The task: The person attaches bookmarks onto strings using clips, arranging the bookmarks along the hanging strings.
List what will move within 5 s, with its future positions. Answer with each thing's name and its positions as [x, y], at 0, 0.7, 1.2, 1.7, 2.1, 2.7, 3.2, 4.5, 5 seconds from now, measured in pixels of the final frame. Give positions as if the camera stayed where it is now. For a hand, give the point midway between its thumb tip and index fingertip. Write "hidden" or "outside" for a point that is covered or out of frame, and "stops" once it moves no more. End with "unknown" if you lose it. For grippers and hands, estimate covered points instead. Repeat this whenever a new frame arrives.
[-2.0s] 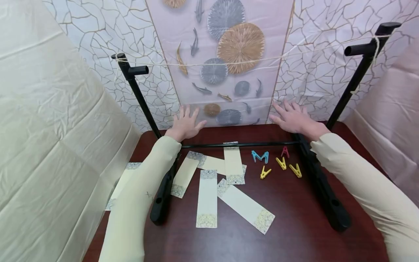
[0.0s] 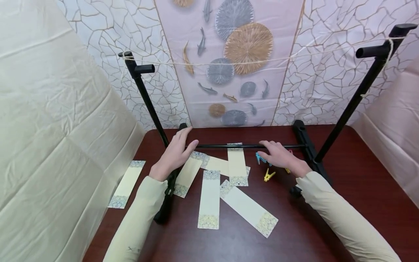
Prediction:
cream bookmark with patterned ends: [126, 184] [126, 184] [126, 184] [132, 177] [135, 173] [133, 177] [134, 180] [141, 176] [137, 161]
blue clothespin: [259, 158] [258, 157] [259, 156] [259, 157] [258, 158] [260, 156] [259, 156] [261, 147] [266, 145]
left hand: [199, 134] [174, 138] [155, 141] [145, 155] [145, 163] [139, 176] [139, 178] [139, 166] [134, 156]
right hand: [262, 147] [260, 158] [262, 159] [262, 160] [266, 163] [267, 160] [266, 159] [266, 149] [272, 146]

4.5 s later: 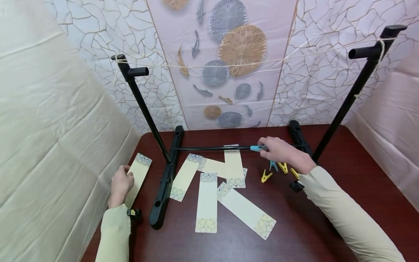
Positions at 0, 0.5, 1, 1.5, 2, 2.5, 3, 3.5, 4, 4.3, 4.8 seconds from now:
cream bookmark with patterned ends: [136, 180] [132, 165] [129, 151] [132, 142] [148, 138] [163, 128] [167, 118] [169, 109] [169, 103] stops
blue clothespin: [257, 148] [262, 146] [268, 139] [264, 130] [255, 117] [248, 106] [237, 92] [217, 76] [197, 62] [183, 57] [173, 59]
left hand: [134, 170] [129, 160] [125, 150] [129, 143] [144, 137] [158, 126] [161, 115] [163, 106] [163, 100] stops
right hand: [263, 150] [268, 147] [274, 141] [270, 131] [261, 119] [256, 108] [244, 93] [229, 79] [205, 57] [192, 52] [182, 55]

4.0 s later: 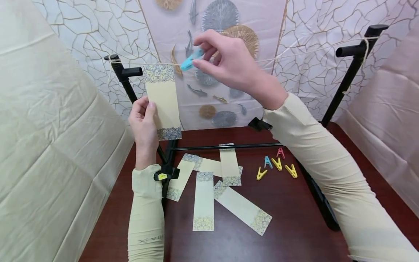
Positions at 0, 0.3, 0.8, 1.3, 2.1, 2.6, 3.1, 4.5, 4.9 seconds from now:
blue clothespin: [191, 61] [177, 57] [167, 59] [165, 62] [160, 69] stops
left hand: [158, 100] [157, 100] [158, 100] [157, 101] [156, 102] [153, 106] [150, 113] [179, 146] [186, 152]
right hand: [199, 56] [186, 52] [176, 55] [174, 56] [164, 56] [176, 62] [194, 78] [252, 131] [255, 146]

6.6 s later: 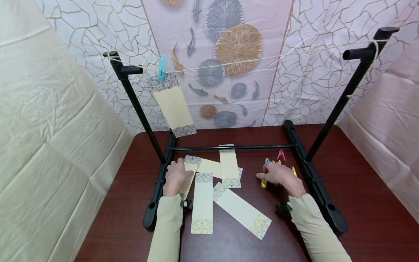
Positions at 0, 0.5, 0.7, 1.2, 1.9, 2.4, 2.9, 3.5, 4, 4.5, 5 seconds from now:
cream bookmark with patterned ends: [188, 179] [189, 179] [190, 180] [192, 176] [193, 173] [196, 175] [201, 168] [209, 155] [210, 150] [212, 143] [212, 136]
yellow clothespin: [264, 182] [267, 184] [267, 184] [267, 183] [266, 182] [264, 178] [261, 171] [259, 156] [254, 138] [250, 118] [241, 101]
left hand: [192, 165] [191, 169] [191, 171] [195, 176] [195, 173] [199, 166] [203, 158] [207, 146] [207, 142] [208, 137] [207, 132]
right hand: [265, 177] [266, 178] [266, 177] [265, 176] [265, 175] [264, 172] [262, 167] [262, 153] [258, 135] [255, 119] [245, 103]

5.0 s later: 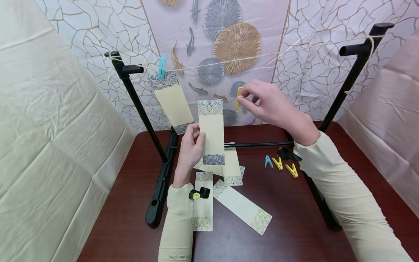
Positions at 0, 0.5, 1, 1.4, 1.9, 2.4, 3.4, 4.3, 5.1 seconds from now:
cream bookmark with patterned ends: [212, 133] [212, 126] [207, 118] [203, 112] [200, 109] [199, 108] [197, 110] [198, 106] [198, 106]
yellow clothespin: [240, 98] [230, 76] [219, 58] [209, 57] [197, 58] [194, 61] [192, 71] stops
left hand: [208, 130] [207, 123] [203, 116] [198, 111] [196, 108] [195, 107] [194, 111] [191, 134] [205, 150]
right hand: [244, 100] [234, 80] [225, 63] [215, 58] [203, 58] [199, 58] [201, 59] [245, 104] [265, 134]

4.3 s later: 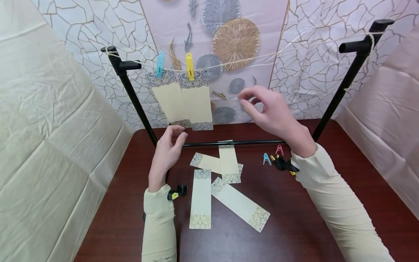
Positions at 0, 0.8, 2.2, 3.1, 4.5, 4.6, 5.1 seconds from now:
pale white bookmark with patterned ends: [201, 199] [201, 199] [202, 200] [204, 200] [211, 202] [212, 200] [218, 194]
blue clothespin: [266, 159] [266, 159] [265, 158] [266, 161] [264, 157] [263, 155] [261, 150]
left hand: [190, 131] [204, 148] [206, 170] [204, 176] [211, 171] [211, 170] [216, 163]
right hand: [245, 101] [264, 131] [269, 158] [267, 162] [272, 162] [271, 160] [270, 152]

